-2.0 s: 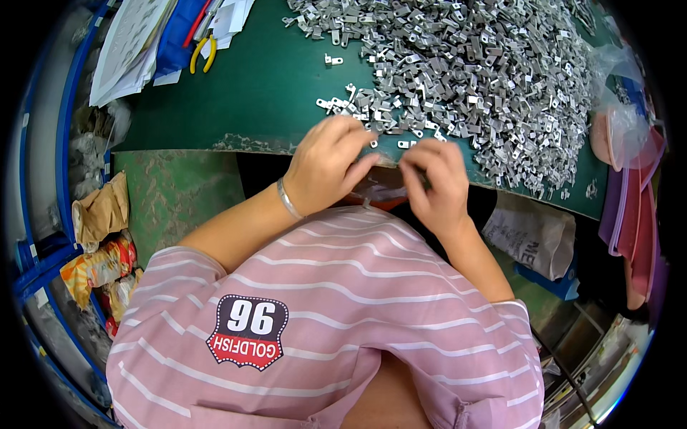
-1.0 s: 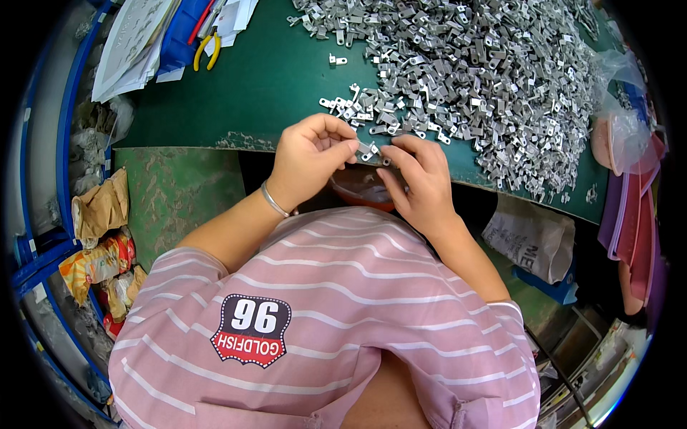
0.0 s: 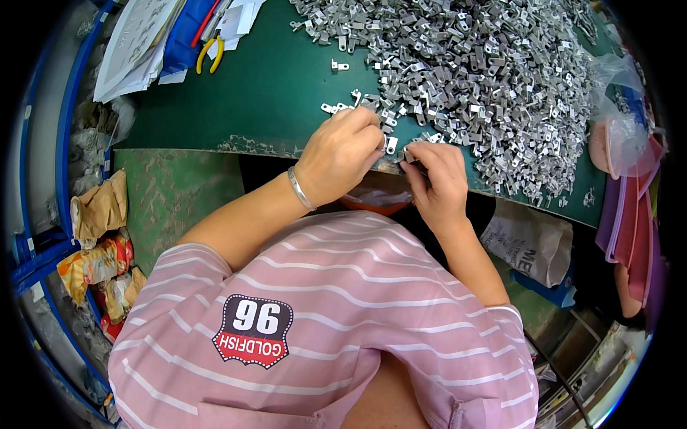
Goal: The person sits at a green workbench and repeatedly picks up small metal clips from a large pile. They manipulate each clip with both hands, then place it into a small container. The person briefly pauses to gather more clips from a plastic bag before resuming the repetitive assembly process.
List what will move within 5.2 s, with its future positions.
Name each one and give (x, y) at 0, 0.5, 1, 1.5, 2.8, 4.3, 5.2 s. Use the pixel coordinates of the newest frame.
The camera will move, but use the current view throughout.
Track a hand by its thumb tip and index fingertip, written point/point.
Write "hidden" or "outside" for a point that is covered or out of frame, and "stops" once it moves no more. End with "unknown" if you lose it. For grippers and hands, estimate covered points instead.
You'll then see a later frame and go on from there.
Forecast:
left hand: (373, 151)/(382, 139) (373, 166)/(375, 157) (377, 178)/(377, 157) (376, 188)/(375, 173) (394, 166)/(405, 156) (390, 184)/(395, 178) (367, 127)/(373, 100)
right hand: (407, 164)/(411, 148) (400, 181)/(403, 172) (415, 176)/(415, 170) (402, 202)/(401, 197) (420, 169)/(429, 161) (430, 168)/(434, 165) (386, 133)/(374, 110)

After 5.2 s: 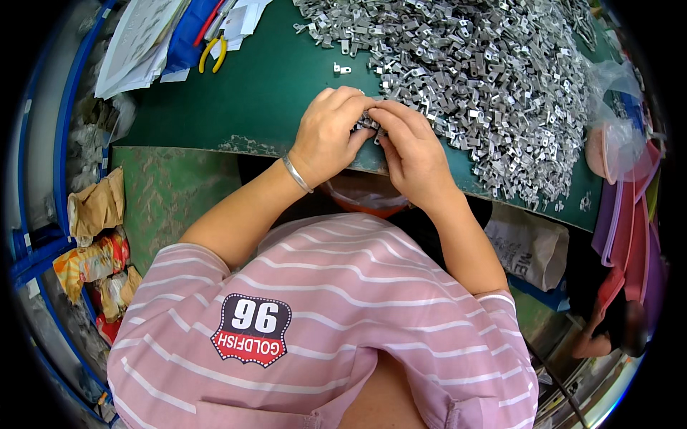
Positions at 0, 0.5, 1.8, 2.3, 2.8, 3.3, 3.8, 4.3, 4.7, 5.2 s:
small silver metal clip: hidden hidden (394, 133) (394, 133) (394, 133) (394, 133) (394, 133) (394, 133) (394, 133) (392, 174)
left hand: (367, 131)/(374, 104) (379, 155)/(383, 142) (372, 143)/(377, 130) (360, 132)/(372, 124) (361, 149)/(368, 146) (364, 167)/(367, 153) (359, 180)/(358, 167) (361, 162)/(363, 148) (379, 192)/(379, 171) (386, 170)/(390, 161)
right hand: (386, 137)/(375, 114) (418, 160)/(423, 143) (415, 152)/(417, 146) (419, 157)/(418, 146) (400, 169)/(403, 157) (389, 158)/(393, 147) (384, 185)/(388, 174) (383, 177)/(382, 167) (402, 177)/(404, 165) (426, 158)/(422, 143)

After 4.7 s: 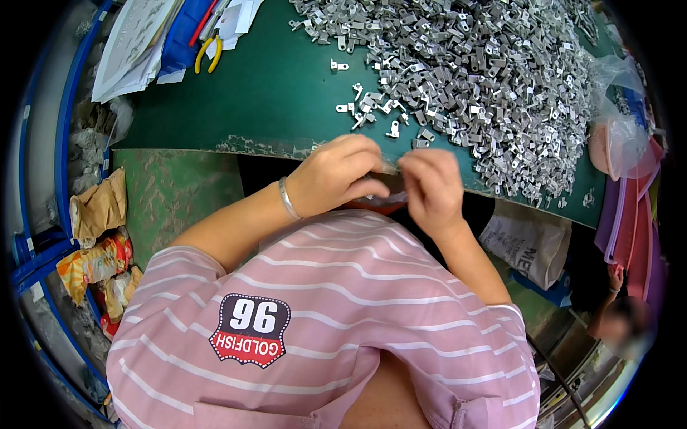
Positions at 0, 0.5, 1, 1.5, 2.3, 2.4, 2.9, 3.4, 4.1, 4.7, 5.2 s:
small silver metal clip: (393, 130) (391, 171) hidden hidden hidden hidden hidden hidden hidden hidden hidden
left hand: (379, 189)/(379, 168) (386, 166)/(390, 157) (351, 132)/(358, 112) (366, 155)/(373, 135) (366, 165)/(366, 155) (378, 161)/(376, 147) (370, 156)/(374, 150) (367, 127)/(366, 122) (346, 126)/(353, 117) (368, 176)/(371, 148) (362, 190)/(366, 184)
right hand: (403, 174)/(404, 161) (427, 154)/(422, 139) (393, 178)/(384, 162) (424, 157)/(423, 133) (391, 162)/(400, 148) (389, 167)/(395, 149) (410, 138)/(410, 125) (425, 138)/(425, 131) (409, 138)/(406, 124) (394, 174)/(389, 156) (381, 187)/(377, 173)

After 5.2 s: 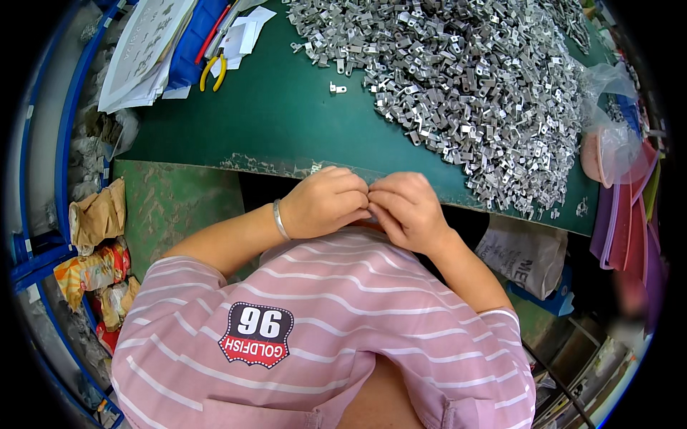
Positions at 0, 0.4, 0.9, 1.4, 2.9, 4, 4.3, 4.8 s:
left hand: (360, 207)/(363, 201) (381, 126)/(393, 105) (362, 158)/(363, 150) (369, 181)/(372, 177) (380, 181)/(385, 161) (362, 169)/(366, 161) (373, 202)/(381, 193) (377, 171)/(385, 165)
right hand: (377, 204)/(374, 192) (388, 150)/(385, 118) (422, 151)/(425, 131) (399, 182)/(408, 172) (392, 193)/(396, 186) (382, 201)/(380, 191) (413, 170)/(418, 159) (409, 155)/(410, 144)

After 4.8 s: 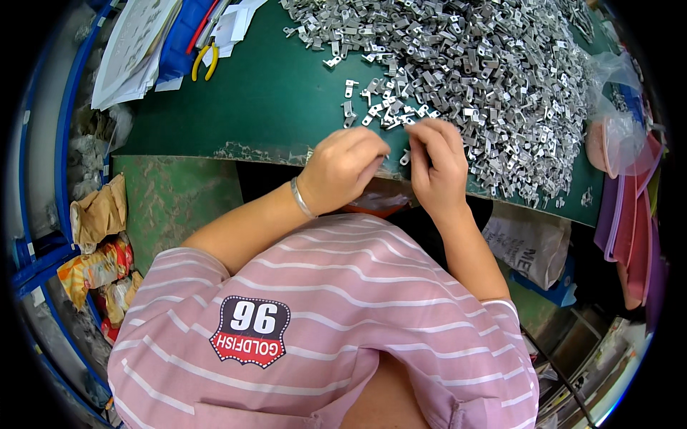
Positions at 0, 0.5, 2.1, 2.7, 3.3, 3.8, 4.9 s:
left hand: (377, 156)/(384, 150) (346, 159)/(352, 148) (353, 134)/(359, 108) (359, 147)/(360, 131) (373, 173)/(373, 154) (373, 153)/(376, 135) (389, 145)/(390, 130)
right hand: (410, 140)/(410, 128) (421, 152)/(425, 141) (394, 152)/(388, 130) (436, 152)/(433, 132) (401, 164)/(400, 153) (402, 159)/(403, 143) (412, 151)/(415, 136)

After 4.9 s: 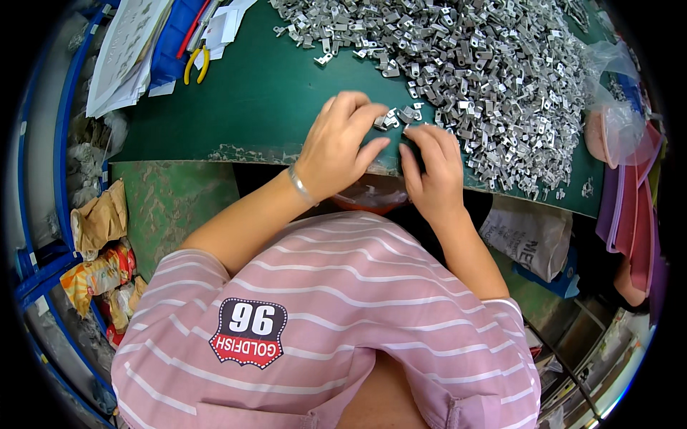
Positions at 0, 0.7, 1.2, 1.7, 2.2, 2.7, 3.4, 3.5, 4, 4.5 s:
left hand: (384, 141)/(384, 125) (369, 167)/(378, 157) (366, 143)/(370, 134) (387, 128)/(387, 117) (398, 124)/(405, 111) (375, 113)/(392, 108) (363, 177)/(378, 146) (359, 187)/(370, 164) (302, 6)/outside (362, 65)/(350, 49)
right hand: (407, 146)/(409, 131) (408, 135)/(404, 125) (385, 149)/(385, 138) (404, 137)/(401, 125) (413, 143)/(413, 133) (431, 130)/(427, 111) (387, 178)/(385, 157) (385, 188)/(381, 169) (328, 49)/(323, 33) (350, 110)/(344, 90)

